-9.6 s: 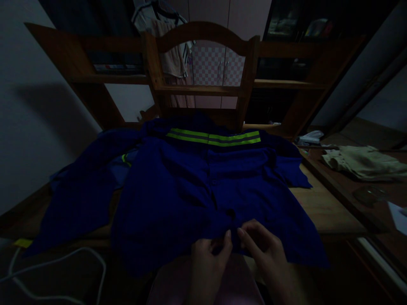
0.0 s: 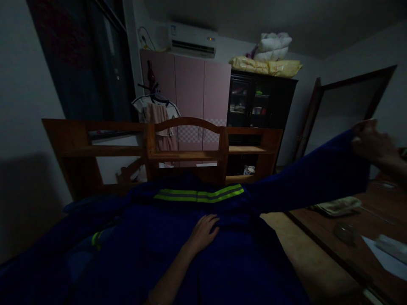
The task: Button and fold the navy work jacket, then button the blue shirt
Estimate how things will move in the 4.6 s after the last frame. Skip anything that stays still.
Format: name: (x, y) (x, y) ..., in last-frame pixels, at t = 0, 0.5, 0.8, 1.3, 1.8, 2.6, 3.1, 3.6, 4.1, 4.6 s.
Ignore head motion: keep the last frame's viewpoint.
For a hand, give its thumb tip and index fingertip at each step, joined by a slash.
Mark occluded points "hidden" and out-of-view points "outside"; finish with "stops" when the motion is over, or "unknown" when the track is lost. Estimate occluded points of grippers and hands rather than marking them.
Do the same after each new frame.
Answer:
navy work jacket with reflective stripes: (197, 241) (201, 251) (199, 258) (196, 261) (203, 264) (203, 265) (205, 263) (196, 259) (197, 254) (199, 252)
left hand: (220, 229)/(222, 219) (250, 281)/(244, 240) (207, 212)/(213, 209) (170, 209)/(164, 211) (154, 209)/(157, 205) (143, 227)/(133, 226) (150, 196)/(146, 192) (258, 209)/(254, 203) (255, 204)/(251, 201) (261, 199)/(258, 199)

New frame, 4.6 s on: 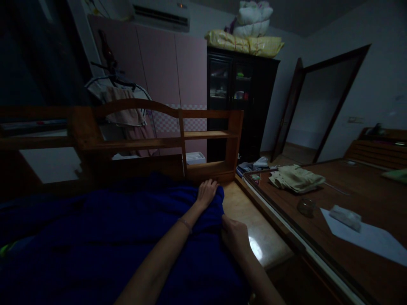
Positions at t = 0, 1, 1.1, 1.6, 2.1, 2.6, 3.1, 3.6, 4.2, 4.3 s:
navy work jacket with reflective stripes: (137, 246) (141, 245) (141, 245) (143, 242) (149, 242) (145, 244) (147, 244) stops
left hand: (219, 185)/(218, 185) (118, 215)/(118, 201) (118, 215)/(118, 202) (120, 213)/(120, 201) (125, 220)/(129, 206) (124, 215)/(129, 200) (130, 222)/(137, 207) (132, 223)/(139, 207) unknown
right hand: (227, 228)/(223, 226) (168, 211)/(169, 196) (171, 213)/(172, 198) (180, 206)/(178, 193) (178, 207)/(177, 193) (171, 213)/(169, 199) (169, 213)/(165, 202) (172, 211)/(168, 202) (171, 212)/(172, 199) (171, 212)/(172, 198)

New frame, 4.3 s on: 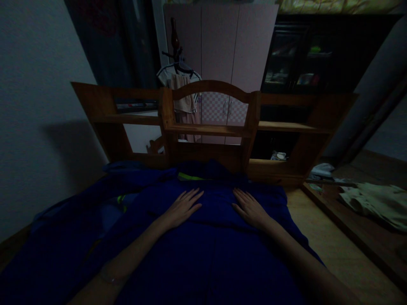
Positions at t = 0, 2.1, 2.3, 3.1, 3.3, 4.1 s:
navy work jacket with reflective stripes: (215, 232) (223, 252) (218, 243) (211, 246) (209, 240) (195, 235)
left hand: (200, 207)/(204, 193) (243, 223)/(242, 195) (201, 221)/(209, 197) (144, 204)/(149, 196) (138, 215)/(149, 211) (134, 211)/(135, 209)

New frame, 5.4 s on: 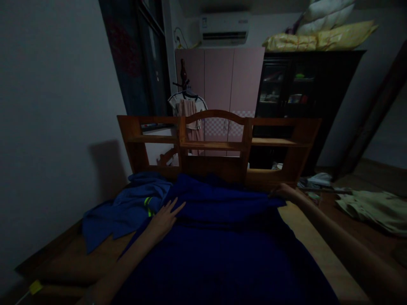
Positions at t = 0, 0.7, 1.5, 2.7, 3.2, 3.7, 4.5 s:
navy work jacket with reflective stripes: (218, 241) (217, 238) (215, 225) (214, 224) (215, 227) stops
left hand: (175, 216)/(184, 204) (207, 197)/(206, 189) (194, 189)/(194, 181) (200, 190)/(200, 190) (205, 195)/(205, 191) (204, 195)/(204, 193) (200, 192)/(201, 192)

